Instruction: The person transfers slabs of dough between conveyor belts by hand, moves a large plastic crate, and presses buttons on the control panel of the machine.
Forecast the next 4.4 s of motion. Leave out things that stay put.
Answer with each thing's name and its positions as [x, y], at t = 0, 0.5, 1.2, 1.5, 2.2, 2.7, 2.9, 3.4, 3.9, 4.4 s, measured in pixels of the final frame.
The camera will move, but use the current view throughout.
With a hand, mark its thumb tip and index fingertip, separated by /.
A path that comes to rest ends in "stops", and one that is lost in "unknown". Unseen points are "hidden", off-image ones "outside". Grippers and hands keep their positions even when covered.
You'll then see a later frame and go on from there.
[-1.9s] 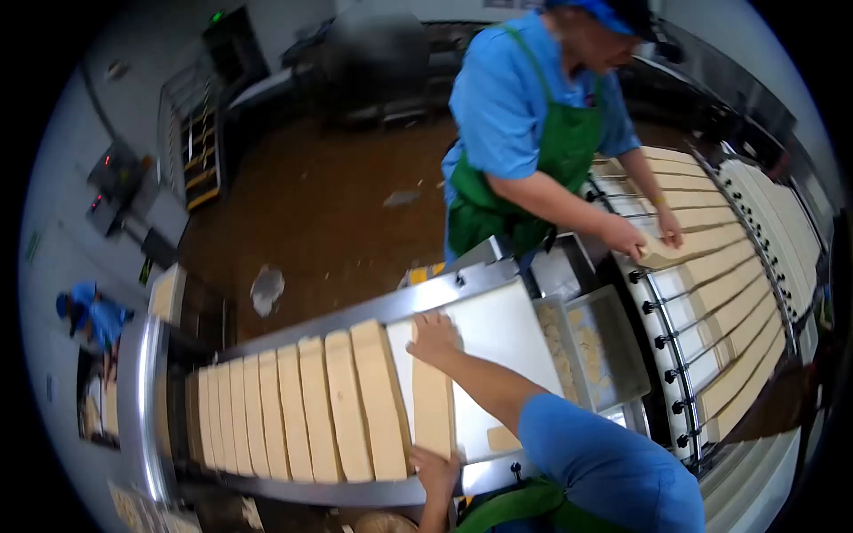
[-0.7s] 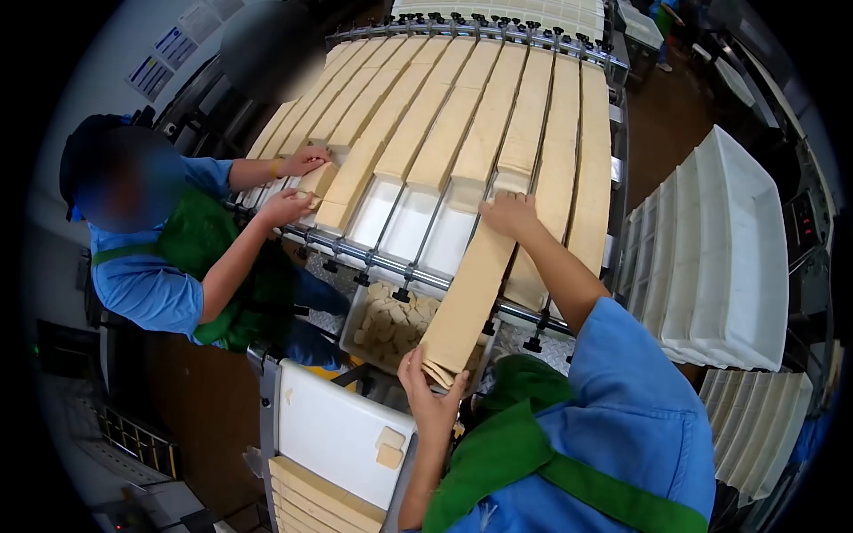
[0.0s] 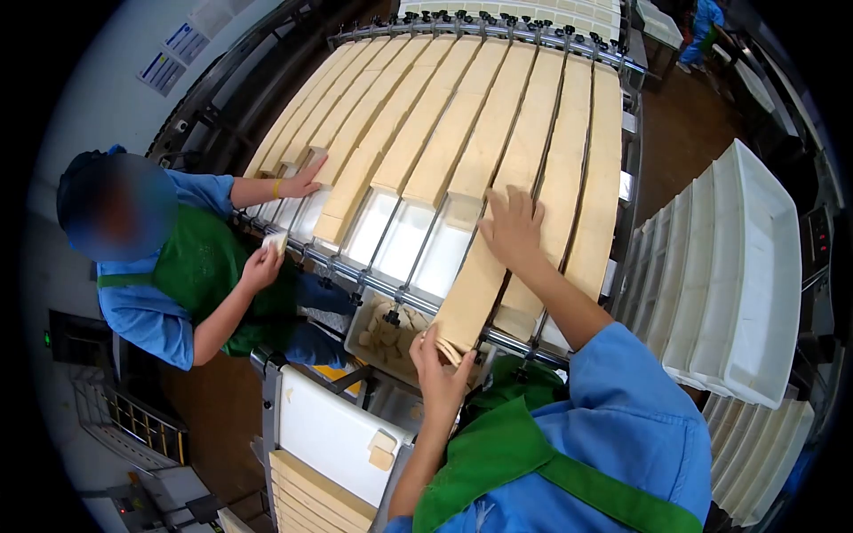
long layered dough slab: [476, 282] [464, 296] [469, 294] [473, 289] [473, 292] [478, 287] [479, 290] [473, 290] [480, 276] [490, 269]
left hand: [471, 355]/[434, 326] [419, 371]/[391, 349] [422, 417]/[421, 411] [411, 418]/[400, 406] [413, 422]/[403, 405] [416, 424]/[411, 408] [418, 423]/[413, 409] [422, 425]/[419, 413] [424, 419]/[420, 419] [421, 417]/[416, 409]
right hand: [486, 217]/[497, 191] [461, 351]/[446, 350] [465, 342]/[456, 341] [465, 340]/[456, 338] stops

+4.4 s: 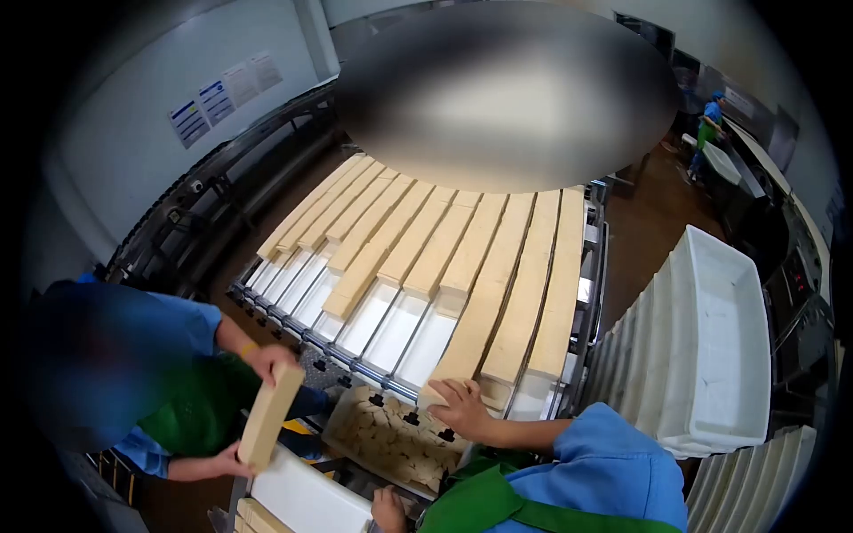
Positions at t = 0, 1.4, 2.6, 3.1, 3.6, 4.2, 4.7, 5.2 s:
long layered dough slab: [462, 353] [452, 330] [453, 349] stops
long layered dough slab: [264, 518] outside outside [293, 482] [404, 359] [431, 316] [433, 321] [413, 310]
left hand: [395, 494]/[392, 487] outside outside [330, 506]/[323, 497] [402, 394]/[406, 406] [424, 355]/[428, 368] [419, 352]/[424, 366] [363, 459]/[357, 454]
right hand: [438, 415]/[431, 409] [443, 377]/[449, 349] [306, 506]/[311, 483] [297, 489]/[296, 458] [421, 316]/[439, 319] [449, 296]/[456, 287] [443, 293]/[465, 272] [375, 391]/[366, 370]

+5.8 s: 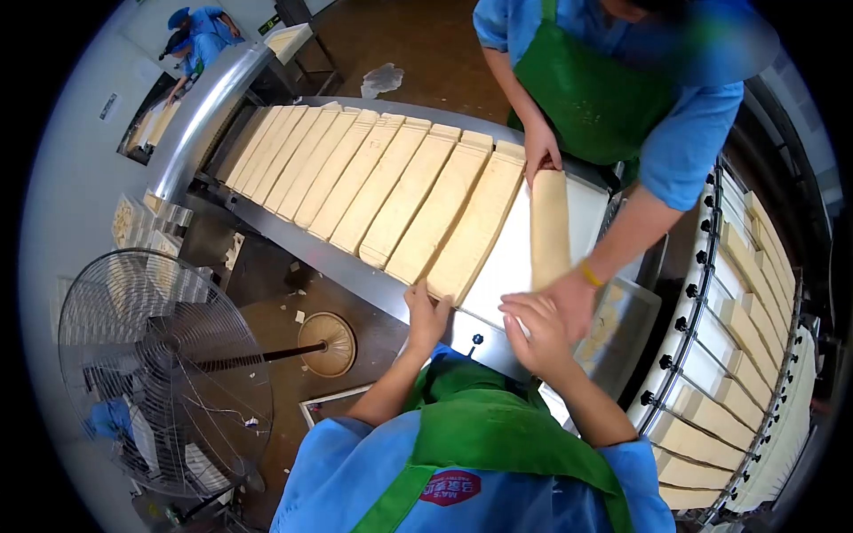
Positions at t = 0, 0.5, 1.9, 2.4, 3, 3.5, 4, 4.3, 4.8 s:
long layered dough slab: [477, 227] [482, 228] [714, 319] [726, 340] [748, 366] [752, 365] [747, 358] hidden hidden
long layered dough slab: [407, 197] [407, 197] [407, 197] [407, 197] [407, 197] [407, 197] [455, 217] [471, 218] [474, 232]
left hand: [447, 299]/[424, 281] [466, 305]/[432, 266] [687, 309]/[709, 273] [697, 325]/[718, 294] [677, 312]/[696, 290] [586, 352]/[592, 336] [438, 297]/[417, 279] [450, 289]/[422, 263] [459, 291]/[425, 256]
right hand: [508, 321]/[508, 309] [481, 174]/[505, 149] [733, 341]/[729, 350] [736, 349]/[736, 359] [706, 322]/[711, 312] [704, 318]/[710, 313] [668, 311]/[669, 302] [533, 267]/[529, 257] [475, 158]/[497, 147]

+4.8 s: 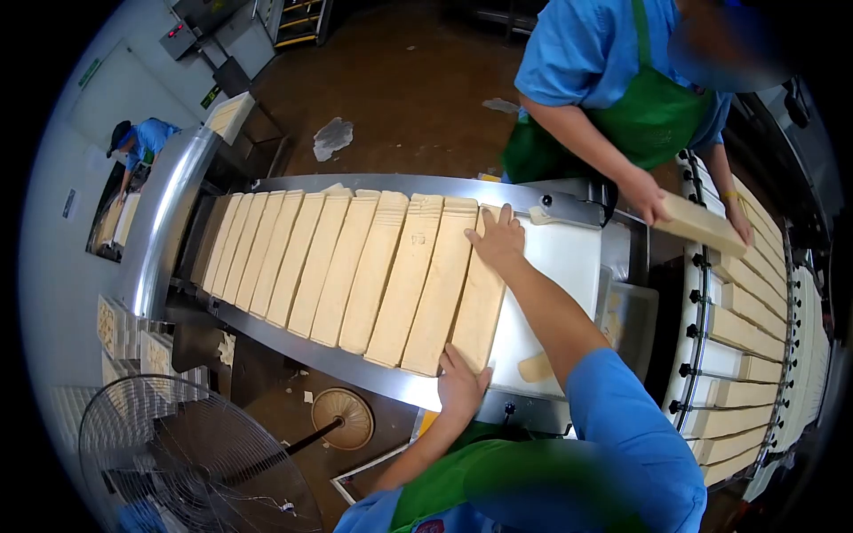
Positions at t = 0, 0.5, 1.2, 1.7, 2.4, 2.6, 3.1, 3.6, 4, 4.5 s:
long layered dough slab: [480, 300] [556, 314] [737, 369] [752, 373] [759, 371] [764, 375] [760, 382] hidden hidden hidden
long layered dough slab: [404, 280] [404, 280] [404, 280] [404, 280] [404, 280] [404, 280] [452, 289] [459, 306] [502, 326] [571, 335]
small dough scrap: hidden hidden hidden hidden [675, 355] [642, 374] hidden hidden hidden hidden
left hand: [487, 372]/[446, 347] [512, 376]/[483, 339] [688, 364]/[710, 339] [707, 366]/[723, 352] [668, 367]/[677, 343] [639, 389]/[643, 368] [445, 376]/[418, 368] [460, 375]/[425, 354] [485, 379]/[461, 348] [556, 373]/[548, 341]
right hand: [470, 232]/[489, 211] [561, 266]/[594, 250] [733, 359]/[731, 366] [747, 363]/[753, 371] [705, 353]/[725, 342] [702, 357]/[722, 345] [571, 406]/[573, 390] [453, 284]/[470, 255] [511, 295]/[542, 281] [609, 321]/[629, 322]

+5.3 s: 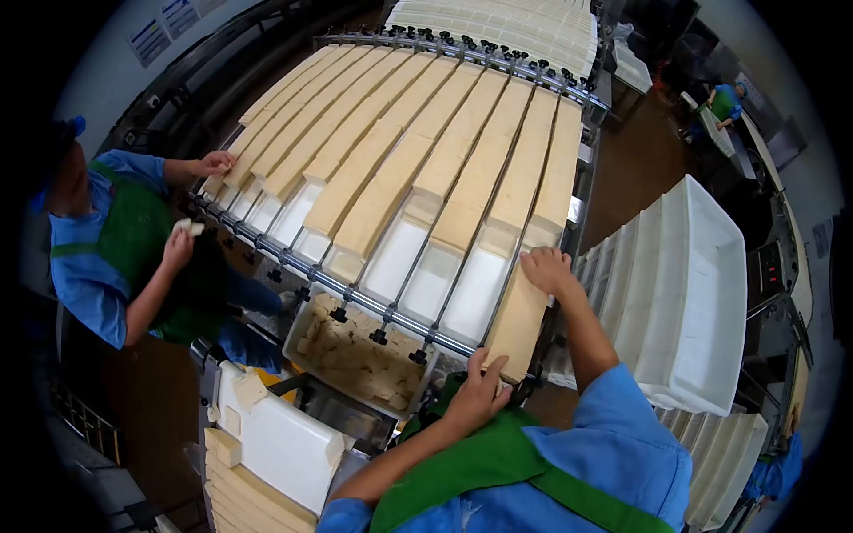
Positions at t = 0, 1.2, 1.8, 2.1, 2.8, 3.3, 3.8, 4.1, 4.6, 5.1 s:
long layered dough slab: [520, 317] [536, 235] [536, 235] [536, 235] hidden hidden hidden hidden hidden hidden
long layered dough slab: [271, 499] [271, 499] [271, 499] [271, 499] [279, 466] [281, 466] [294, 425] [349, 366] [469, 324] [478, 296]
left hand: [509, 389]/[503, 357] [346, 366]/[312, 354] [324, 497]/[309, 495] outside [301, 519]/[292, 524] [306, 512]/[290, 520] [304, 482]/[278, 483] [329, 442]/[289, 425] [449, 423]/[417, 382] [462, 383]/[440, 343]
right hand: [522, 256]/[531, 257] [442, 262]/[442, 236] [327, 379]/[315, 366] [311, 464]/[304, 462] [246, 500]/[232, 488] [220, 474]/[209, 450] [247, 401]/[249, 363] [349, 311]/[383, 277] [487, 238]/[497, 239] [500, 227]/[507, 212]

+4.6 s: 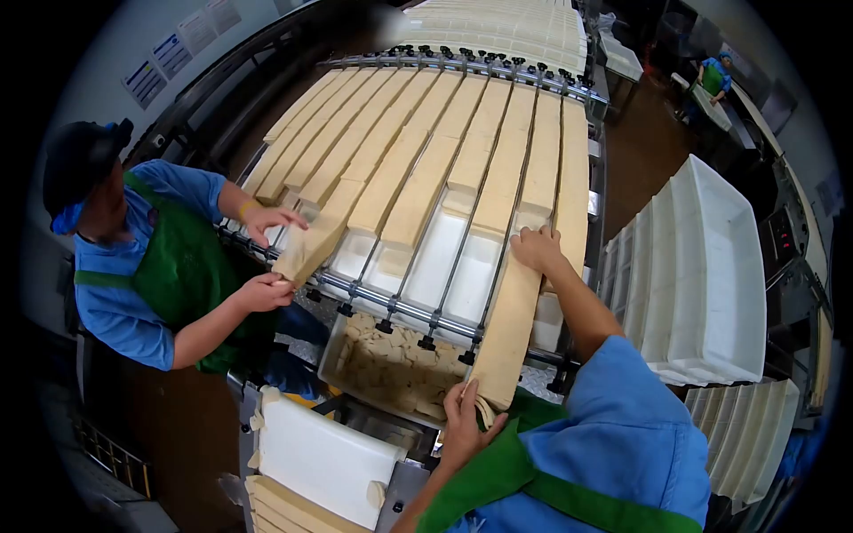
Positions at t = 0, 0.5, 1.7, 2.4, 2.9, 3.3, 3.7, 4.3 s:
long layered dough slab: [510, 322] [523, 288] [531, 270] [505, 270] [518, 241] [485, 313] [485, 313] hidden
long layered dough slab: outside outside outside outside outside [309, 507] [312, 495] [320, 487]
left hand: [505, 417]/[473, 380] [513, 377]/[489, 341] [405, 462]/[374, 460] [405, 432]/[403, 429] [411, 441]/[410, 438] [360, 528]/outside [365, 523]/outside [364, 517]/[346, 531]
right hand: [517, 240]/[526, 239] [527, 227]/[532, 213] [489, 351]/[480, 335] [488, 333]/[490, 302] [496, 309]/[505, 277] [426, 365]/[416, 345] [326, 510]/[316, 506] [266, 492]/[252, 473]

